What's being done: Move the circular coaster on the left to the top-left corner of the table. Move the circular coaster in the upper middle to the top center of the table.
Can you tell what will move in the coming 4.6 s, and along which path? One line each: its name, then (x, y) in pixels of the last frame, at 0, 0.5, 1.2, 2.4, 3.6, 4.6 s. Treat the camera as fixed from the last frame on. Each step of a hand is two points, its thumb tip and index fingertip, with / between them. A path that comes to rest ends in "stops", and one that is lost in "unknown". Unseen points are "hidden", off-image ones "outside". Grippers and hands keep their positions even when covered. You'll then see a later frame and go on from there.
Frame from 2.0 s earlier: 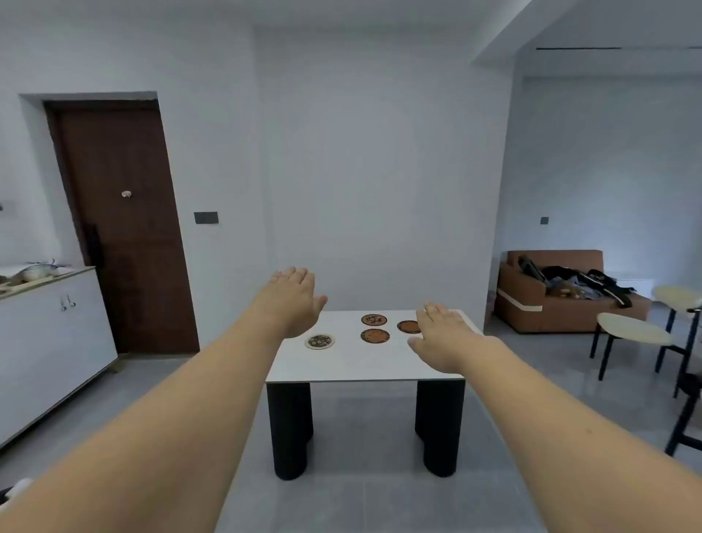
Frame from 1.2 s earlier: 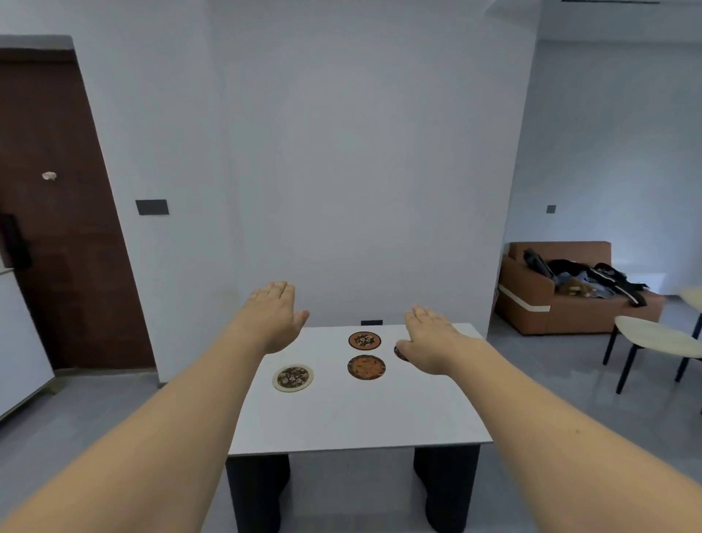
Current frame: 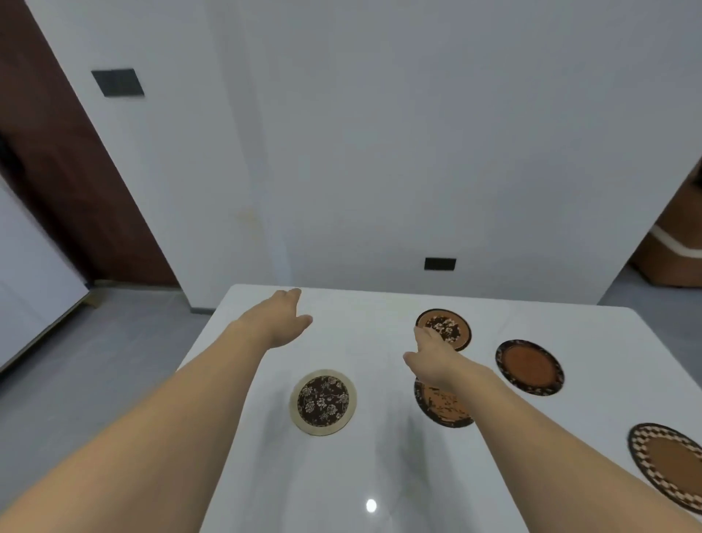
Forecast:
beige-rimmed floral coaster: (324, 401) (324, 401) (278, 392) (211, 380) (201, 379) (205, 376)
left hand: (308, 314)/(295, 286) (292, 380)/(287, 379) (250, 371)/(252, 380) (176, 366)/(179, 366) (210, 344)/(209, 340) (419, 321)/(416, 322)
right hand: (410, 350)/(418, 328) (364, 393)/(361, 397) (305, 387)/(304, 390) (227, 376)/(232, 364) (259, 357)/(267, 340) (470, 328)/(474, 330)

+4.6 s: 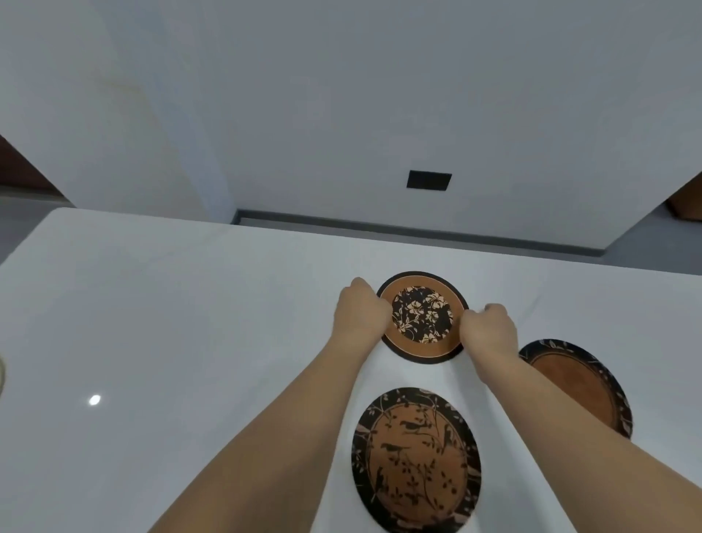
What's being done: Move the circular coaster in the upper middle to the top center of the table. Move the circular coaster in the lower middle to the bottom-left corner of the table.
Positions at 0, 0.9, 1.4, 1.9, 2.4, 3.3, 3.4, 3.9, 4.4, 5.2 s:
orange coaster with black floral center: (422, 316) (244, 268) (247, 265) (248, 265) (241, 262) (234, 260) stops
orange bird-and-branch coaster: (416, 462) (416, 462) (416, 462) (416, 462) (416, 462) (395, 498) (371, 504) outside outside outside
left hand: (378, 302)/(373, 300) (192, 242)/(197, 247) (201, 237)/(199, 245) (203, 236)/(200, 245) (186, 237)/(171, 225) (347, 433)/(346, 442) (315, 439)/(318, 444) outside outside outside
right hand: (470, 318)/(474, 317) (279, 251)/(289, 262) (279, 254)/(289, 262) (278, 252)/(288, 264) (308, 246)/(305, 247) (440, 456)/(440, 464) (426, 458)/(417, 466) outside outside outside

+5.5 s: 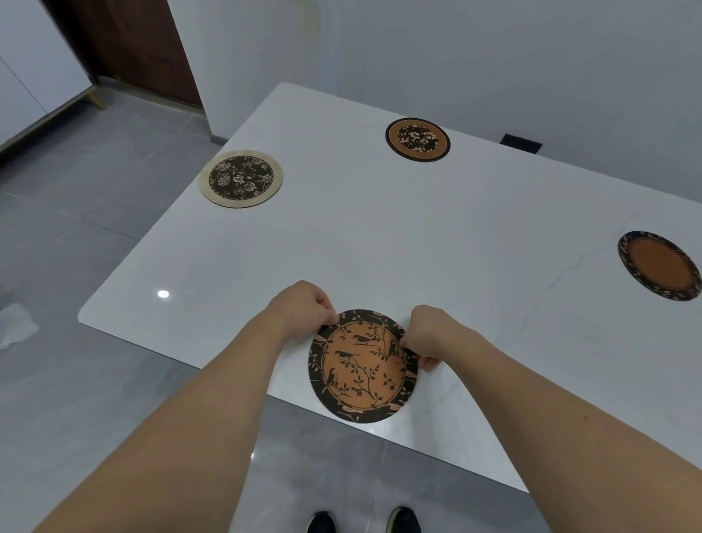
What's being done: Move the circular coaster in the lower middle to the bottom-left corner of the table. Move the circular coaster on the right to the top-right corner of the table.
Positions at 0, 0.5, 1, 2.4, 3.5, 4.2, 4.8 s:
orange bird-and-branch coaster: (363, 366) (362, 369) (362, 369) (303, 341) stops
plain orange coaster with leafy black rim: (660, 265) (660, 265) (660, 265) (657, 266) (636, 225) (625, 219) (631, 218)
left hand: (337, 316)/(334, 321) (336, 318)/(332, 324) (338, 319)/(333, 322) (613, 236)/(592, 229) (648, 195)/(642, 209) (620, 191)/(609, 203) (616, 194)/(607, 204)
right hand: (411, 337)/(415, 349) (407, 341)/(416, 353) (408, 341)/(418, 353) outside outside (686, 210)/(676, 220) (684, 211)/(677, 221)

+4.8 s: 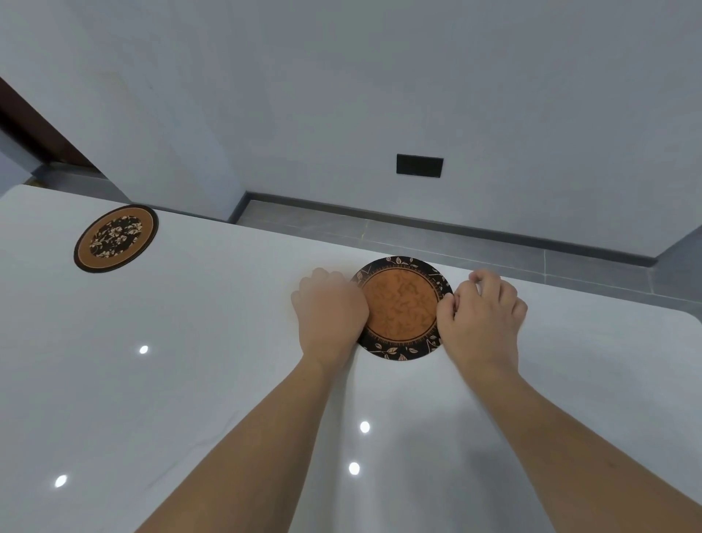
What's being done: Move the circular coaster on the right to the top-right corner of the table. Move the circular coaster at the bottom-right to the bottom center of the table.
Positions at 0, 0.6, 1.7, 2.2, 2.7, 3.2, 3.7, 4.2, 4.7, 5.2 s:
left hand: (344, 285)/(342, 298) (348, 285)/(344, 297) (329, 332)/(331, 322) outside outside outside outside outside outside outside
right hand: (456, 300)/(460, 312) (453, 299)/(463, 304) (490, 359)/(482, 343) outside outside outside outside outside outside outside

